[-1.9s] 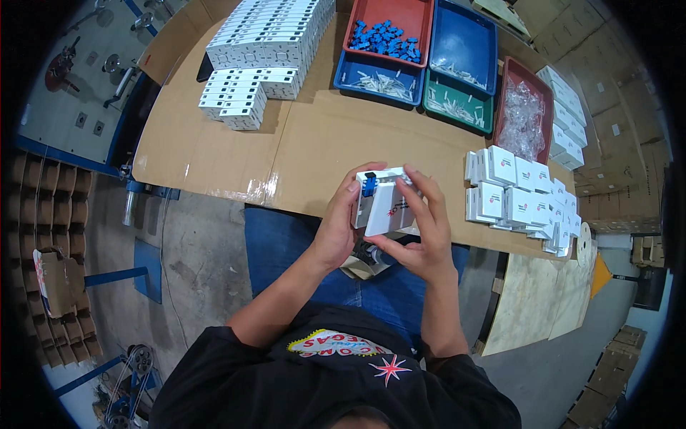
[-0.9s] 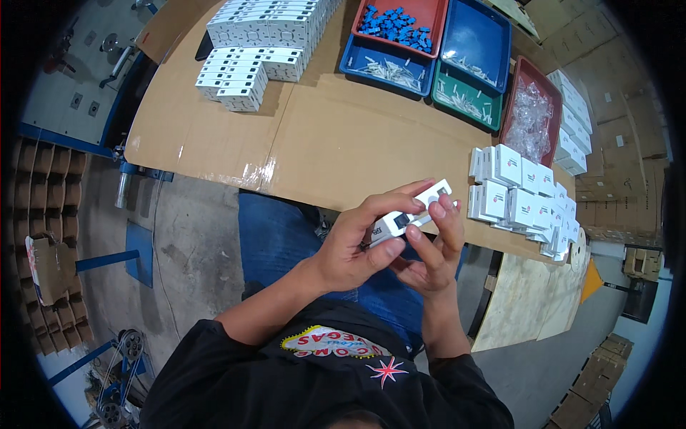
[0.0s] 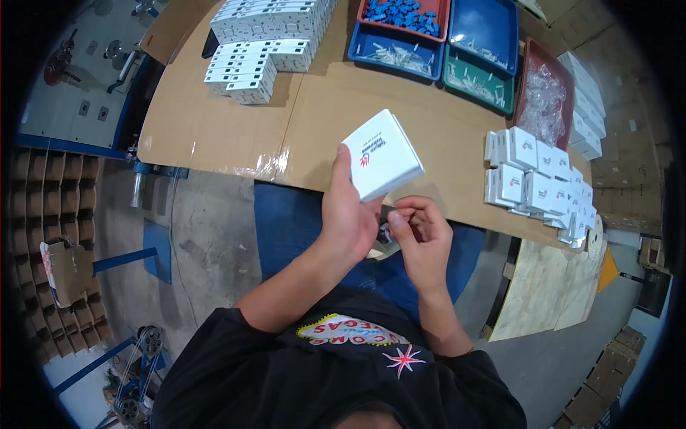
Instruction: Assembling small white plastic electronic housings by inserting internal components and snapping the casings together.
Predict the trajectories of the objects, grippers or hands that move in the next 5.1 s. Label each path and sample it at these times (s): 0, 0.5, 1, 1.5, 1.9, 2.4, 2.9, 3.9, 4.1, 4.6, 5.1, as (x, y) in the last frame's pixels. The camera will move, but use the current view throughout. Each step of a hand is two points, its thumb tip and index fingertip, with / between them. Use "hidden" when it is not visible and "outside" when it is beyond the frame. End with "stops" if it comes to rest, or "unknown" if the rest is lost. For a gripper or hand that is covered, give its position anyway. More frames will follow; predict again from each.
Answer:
white plastic housing base with blue insert: (386, 157) (394, 156) (402, 163) (384, 173) (384, 179) (374, 194) (368, 193) (382, 216) (390, 215) (401, 203) (390, 204)
white plastic cover with printed logo: (379, 156) (376, 157) (377, 166) (364, 182) (364, 189) (357, 209) (354, 207) (375, 234) (385, 231) (397, 220) (388, 222)
left hand: (340, 148)/(372, 143) (341, 156)/(387, 155) (338, 151)/(388, 153) (339, 157)/(370, 129) (337, 163)/(361, 128) (298, 173)/(333, 143) (288, 171)/(334, 145) (340, 225)/(386, 198) (350, 229)/(395, 201) (397, 244)/(410, 171) (387, 217)/(398, 189)
right hand: (388, 217)/(405, 201) (357, 209)/(374, 207) (362, 215)/(383, 211) (371, 221)/(400, 194) (368, 226)/(395, 205) (380, 244)/(422, 214) (381, 240)/(416, 220) (406, 234)/(422, 205) (414, 228)/(426, 203) (422, 222)/(431, 197) (411, 216)/(423, 189)

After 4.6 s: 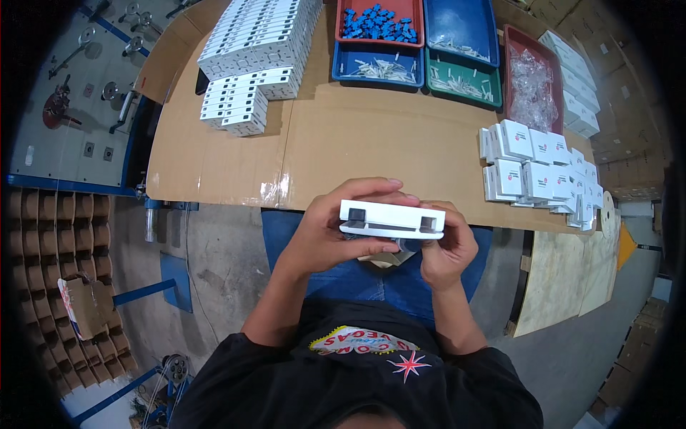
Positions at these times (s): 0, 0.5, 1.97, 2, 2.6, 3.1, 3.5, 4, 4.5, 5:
white plastic housing base with blue insert: (392, 217) (383, 218) (419, 202) (421, 201) (420, 207) (419, 220) (424, 221) (423, 221) (392, 189) (379, 182)
white plastic cover with printed logo: (390, 233) (383, 235) (418, 216) (419, 216) (421, 220) (421, 234) (425, 234) (425, 232) (394, 210) (380, 186)
left hand: (392, 256)/(395, 185) (382, 230)/(388, 203) (410, 229)/(401, 173) (412, 229)/(407, 179) (402, 229)/(407, 194) (392, 247)/(410, 207) (400, 250)/(416, 208) (401, 248)/(417, 208) (354, 197)/(375, 173) (370, 177)/(369, 166)
right hand: (415, 232)/(422, 207) (404, 228)/(413, 200) (452, 216)/(442, 191) (454, 216)/(443, 191) (452, 225)/(438, 190) (450, 240)/(441, 201) (454, 235)/(445, 204) (453, 235)/(445, 202) (412, 226)/(429, 179) (398, 197)/(403, 176)

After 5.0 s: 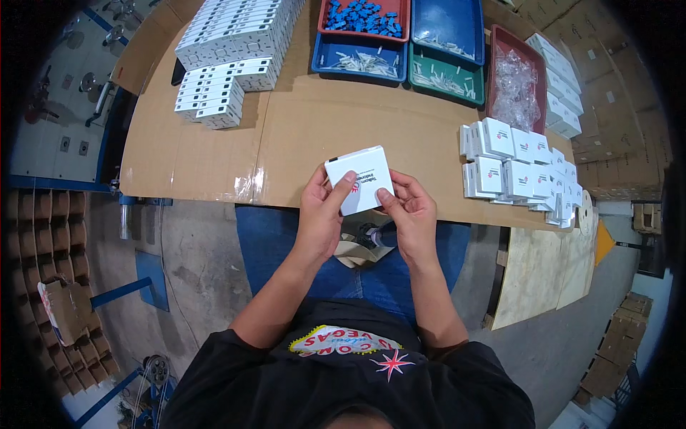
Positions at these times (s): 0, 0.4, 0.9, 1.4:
white plastic housing base with blue insert: (359, 178) (354, 179) (349, 174) (382, 176)
white plastic cover with printed logo: (360, 181) (354, 181) (348, 177) (389, 174)
left hand: (350, 172)/(349, 161) (350, 169)/(352, 162) (327, 161)/(341, 155) (355, 173)/(352, 150)

